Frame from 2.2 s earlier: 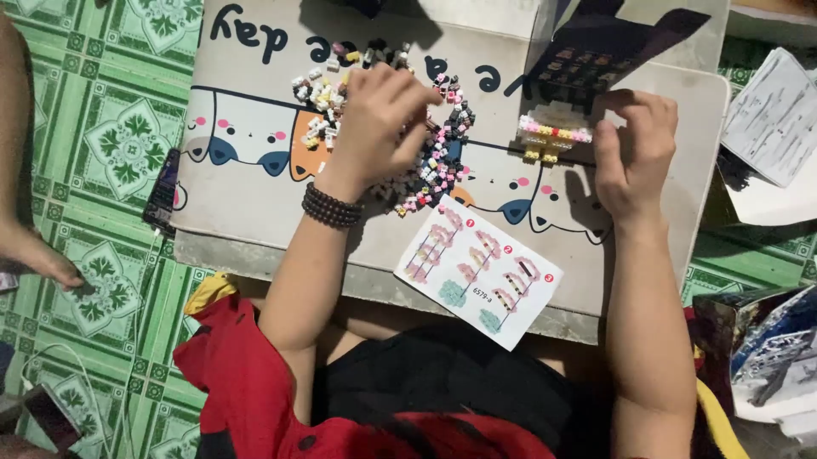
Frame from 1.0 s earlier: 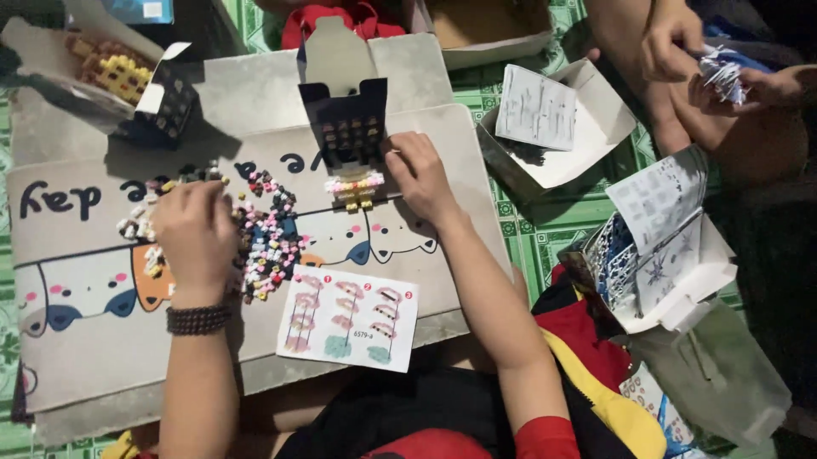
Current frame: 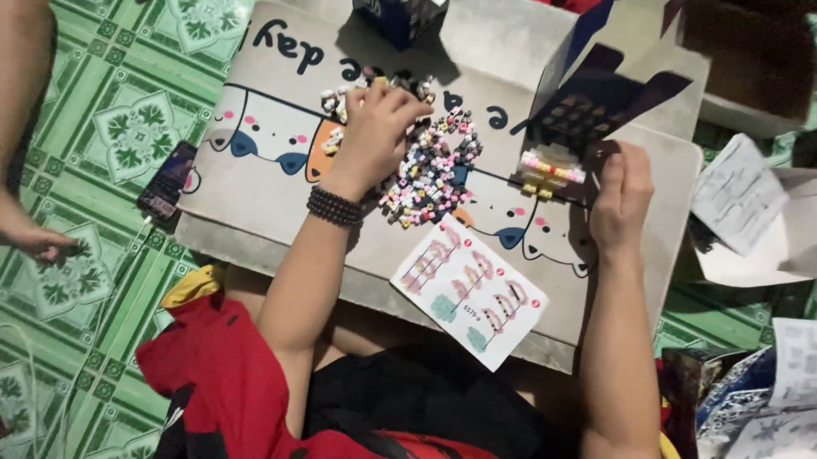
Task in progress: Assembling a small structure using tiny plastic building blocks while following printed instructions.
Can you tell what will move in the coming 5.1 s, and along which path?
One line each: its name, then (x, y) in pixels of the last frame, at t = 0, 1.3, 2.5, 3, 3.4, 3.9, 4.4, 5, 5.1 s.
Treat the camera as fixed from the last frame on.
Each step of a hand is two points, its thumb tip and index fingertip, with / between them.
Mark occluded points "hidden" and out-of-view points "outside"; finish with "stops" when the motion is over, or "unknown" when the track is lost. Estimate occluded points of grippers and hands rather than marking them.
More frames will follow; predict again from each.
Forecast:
left hand: (400, 133)/(431, 111) (340, 77)/(322, 50) (404, 125)/(412, 122) (417, 127)/(420, 120) (508, 228)/(511, 213) (447, 164)/(452, 157) (470, 192)/(463, 189) (435, 137)/(446, 122) (432, 134)/(438, 120)
right hand: (618, 156)/(604, 146) (514, 202)/(516, 207) (467, 260)/(456, 246) (526, 211)/(509, 204) (621, 172)/(608, 164) (503, 215)/(501, 202) (504, 217)/(504, 205) stops

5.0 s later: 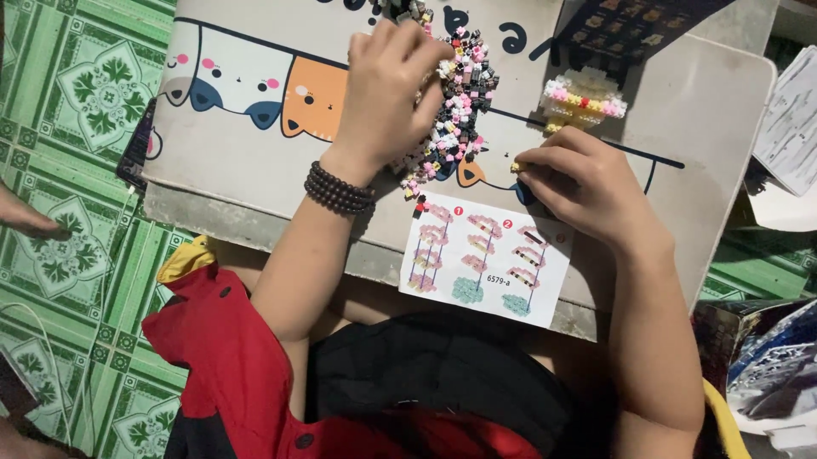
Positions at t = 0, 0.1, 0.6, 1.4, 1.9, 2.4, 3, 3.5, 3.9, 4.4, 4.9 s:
tiny yellow block: (516, 167) (515, 167) (523, 134) stops
left hand: (431, 79)/(445, 60) (428, 76)/(435, 57) (428, 90)/(435, 82) (507, 150)/(514, 121) (455, 114)/(457, 106) (458, 119)/(460, 105) (502, 166)/(499, 160) (511, 155)/(498, 156) (514, 155)/(504, 155) (513, 158)/(500, 155) (516, 167)/(503, 162)
right hand: (523, 176)/(517, 160) (525, 176)/(519, 160) (529, 156)/(523, 137) (508, 163)/(511, 154) (507, 176)/(513, 172) (510, 173)/(512, 164) (516, 173)/(517, 165) stops

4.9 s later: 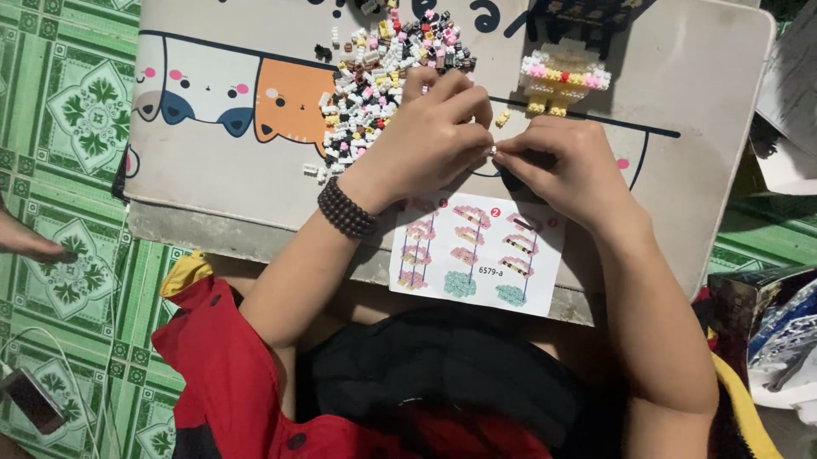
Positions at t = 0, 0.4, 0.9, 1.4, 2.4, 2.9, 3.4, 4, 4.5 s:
left hand: (497, 151)/(483, 147) (474, 156)/(491, 155) (358, 30)/(389, 20) (390, 37)/(392, 31) (489, 130)/(483, 132) (501, 140)/(485, 133) stops

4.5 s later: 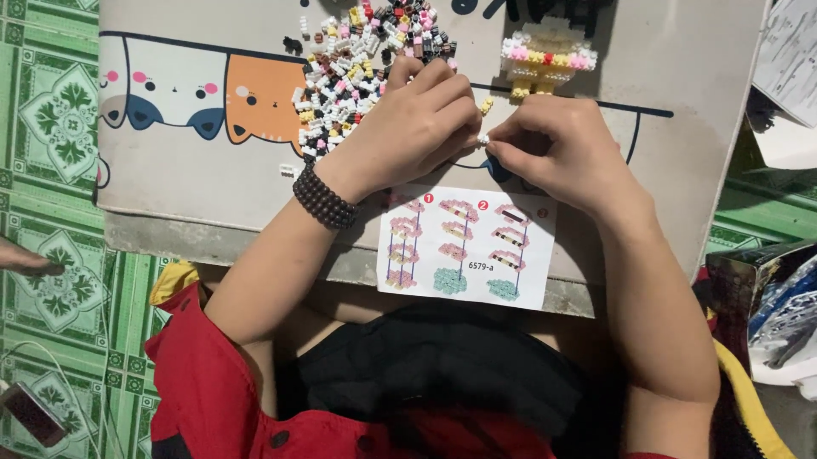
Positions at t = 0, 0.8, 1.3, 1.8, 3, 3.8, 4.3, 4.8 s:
left hand: (479, 126)/(462, 123) (479, 125)/(463, 123) (479, 126)/(463, 123) (478, 125)/(462, 123) (465, 107)/(455, 123) (462, 122)/(467, 124) (472, 132)/(462, 138) (480, 146)/(474, 143)

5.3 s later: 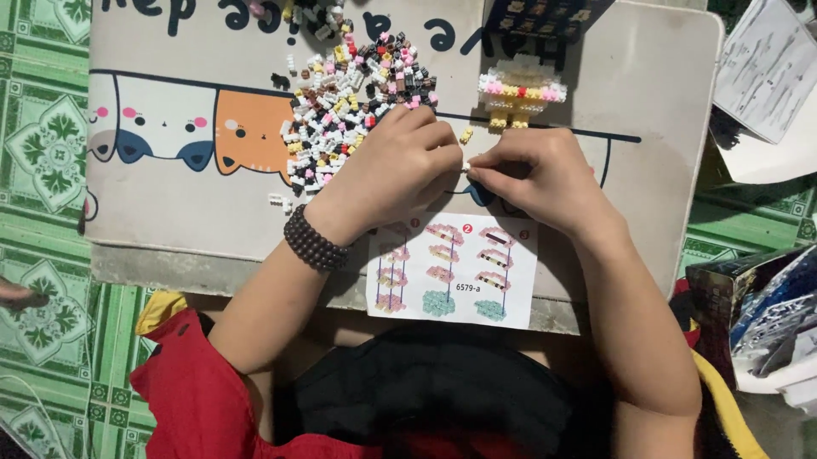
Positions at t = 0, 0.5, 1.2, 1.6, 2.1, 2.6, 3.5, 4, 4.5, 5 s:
left hand: (455, 174)/(456, 164) (411, 112)/(425, 127) (358, 69)/(360, 62) (352, 59)/(348, 57) (349, 61)/(347, 61) (350, 60)/(377, 67) (451, 175)/(444, 157) (452, 171)/(440, 154) (452, 170)/(440, 153) (459, 160)/(435, 159)

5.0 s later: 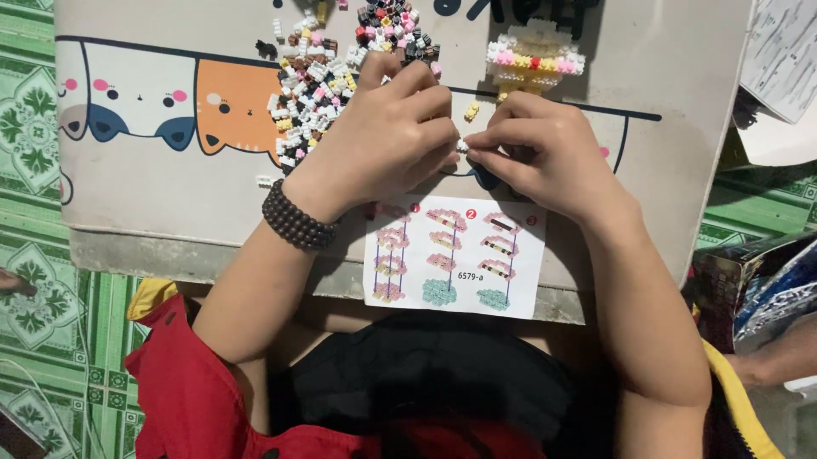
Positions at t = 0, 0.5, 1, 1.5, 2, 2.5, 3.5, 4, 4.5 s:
left hand: (461, 140)/(435, 138) (438, 147)/(447, 154) (359, 59)/(361, 51) (364, 55)/(353, 49) (428, 95)/(419, 80) (450, 142)/(443, 134) (460, 153)/(444, 137) stops

